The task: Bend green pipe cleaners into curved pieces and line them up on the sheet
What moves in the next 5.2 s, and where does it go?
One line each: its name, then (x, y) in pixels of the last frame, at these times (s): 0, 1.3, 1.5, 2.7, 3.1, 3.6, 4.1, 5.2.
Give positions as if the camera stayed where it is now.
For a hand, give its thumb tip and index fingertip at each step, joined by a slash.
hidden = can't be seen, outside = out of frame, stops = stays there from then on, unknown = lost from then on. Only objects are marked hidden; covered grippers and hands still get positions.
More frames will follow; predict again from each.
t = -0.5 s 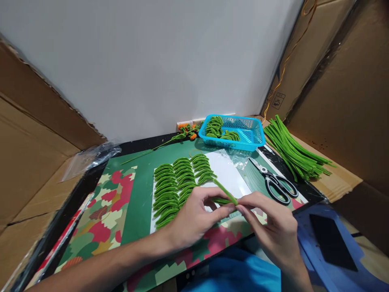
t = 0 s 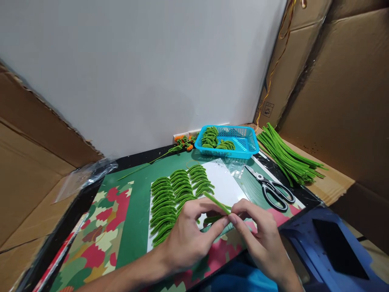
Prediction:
green pipe cleaner piece: (226, 211) (224, 219) (226, 213) (222, 226) (228, 229) (227, 214) (228, 212) (239, 210)
left hand: (229, 217)/(232, 217) (219, 218)/(231, 226) (225, 212)/(230, 218) (224, 224)/(234, 230) (221, 239)/(235, 234) (225, 209)/(228, 221) (220, 223)/(235, 225) (226, 203)/(223, 213)
right hand: (231, 215)/(230, 222) (227, 206)/(231, 224) (228, 206)/(232, 224) (236, 223)/(227, 225) (230, 219)/(229, 234) (237, 218)/(230, 212) (234, 216)/(225, 219) (241, 204)/(241, 220)

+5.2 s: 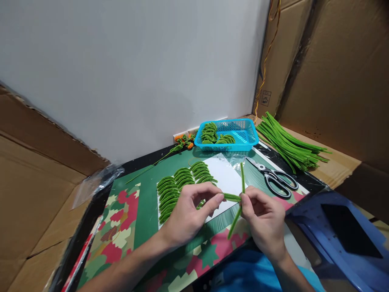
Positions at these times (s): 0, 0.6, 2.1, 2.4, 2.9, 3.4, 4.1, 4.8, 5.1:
green pipe cleaner piece: (239, 200) (232, 200) (227, 199) (225, 206) (227, 210) (227, 209) (225, 211) (225, 208) (223, 210)
left hand: (226, 196)/(224, 205) (221, 192)/(226, 190) (226, 196)/(229, 204) (229, 204)/(231, 214) (228, 208)/(229, 221) (228, 209)/(228, 225) (226, 205)/(224, 212) (232, 208)/(229, 213) (234, 210)/(230, 216)
right hand: (241, 195)/(242, 210) (234, 199)/(235, 209) (228, 200)/(227, 206) (232, 198)/(232, 200) (232, 203)/(230, 200) (233, 210)/(228, 212) (233, 205)/(230, 202) (233, 207)/(228, 203) (234, 207)/(227, 206)

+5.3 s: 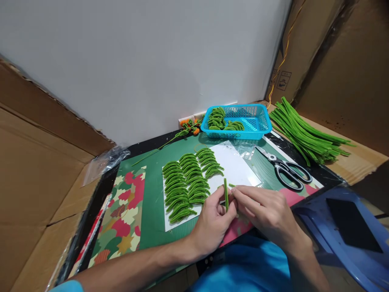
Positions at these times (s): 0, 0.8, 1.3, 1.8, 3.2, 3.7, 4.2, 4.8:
green pipe cleaner piece: (227, 197) (231, 198) (242, 206) (235, 199) (227, 193) (228, 195) (238, 198) (237, 198)
left hand: (240, 199)/(236, 203) (241, 201)/(238, 204) (251, 213)/(244, 220) (242, 200)/(242, 203) (237, 196)/(234, 199) (240, 200)/(236, 203) (248, 204)/(250, 212) (246, 203)/(247, 211)
right hand: (240, 198)/(232, 196) (244, 198)/(234, 192) (255, 193)/(237, 190) (247, 196)/(245, 201) (244, 196)/(237, 192) (247, 200)/(238, 202) (253, 206)/(247, 211) (250, 202)/(248, 207)

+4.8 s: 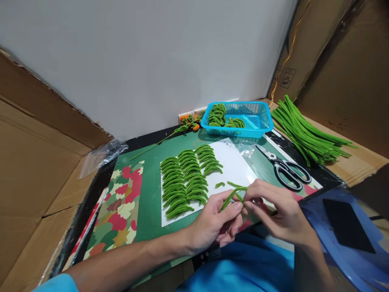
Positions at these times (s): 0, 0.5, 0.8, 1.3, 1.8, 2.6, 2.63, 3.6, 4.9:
green pipe cleaner piece: (235, 195) (233, 198) (233, 197) (235, 193) (234, 196) (233, 194) (232, 194) (227, 195) (229, 192)
left hand: (244, 201)/(244, 209) (250, 210)/(237, 223) (251, 209)/(238, 222) (247, 204)/(247, 215) (251, 204)/(240, 217) (241, 194)/(238, 200) (241, 194)/(238, 199) (239, 194)/(235, 196) (241, 193)/(235, 199)

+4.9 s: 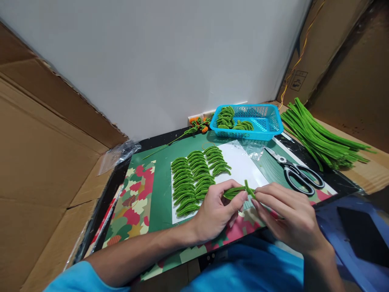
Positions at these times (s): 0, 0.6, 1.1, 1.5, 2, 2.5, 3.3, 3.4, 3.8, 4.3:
green pipe cleaner piece: (239, 192) (237, 193) (236, 192) (235, 193) (237, 202) (242, 195) (241, 197) (237, 192) (242, 200) (241, 197)
left hand: (251, 193)/(244, 199) (250, 192)/(245, 194) (253, 193)/(244, 197) (257, 198)/(244, 201) (246, 204)/(250, 205) (251, 191)/(244, 204) (250, 191)/(244, 205) (256, 191)/(242, 211) (239, 204)/(247, 210) (253, 197)/(248, 209)
right hand: (257, 199)/(253, 205) (250, 205)/(248, 215) (251, 202)/(245, 191) (252, 198)/(247, 201) (249, 189)/(255, 217) (250, 193)/(250, 209) (254, 195)/(254, 213) (255, 197)/(251, 211) (245, 186)/(254, 213) (251, 193)/(251, 208)

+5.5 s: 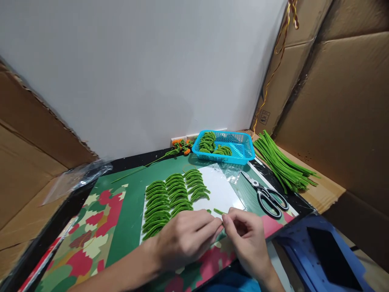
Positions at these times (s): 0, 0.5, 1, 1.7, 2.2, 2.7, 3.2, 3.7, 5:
green pipe cleaner piece: (219, 229) (213, 225) (217, 225) (224, 218) (230, 217) (229, 217) (229, 225) (225, 238) (233, 236)
left hand: (218, 233)/(224, 233) (231, 230)/(221, 237) (219, 224)/(224, 227) (221, 225)/(228, 230) (234, 226)/(229, 235) (232, 230)/(225, 247) (231, 238)/(217, 257) (234, 253)/(214, 275) (237, 249)/(226, 268)
right hand: (223, 215)/(228, 237) (229, 223)/(229, 237) (227, 217)/(226, 231) (231, 216)/(230, 229) (232, 210)/(228, 211) (227, 218)/(226, 211) (232, 228)/(225, 220) (228, 230)/(218, 222) (240, 227)/(236, 225)

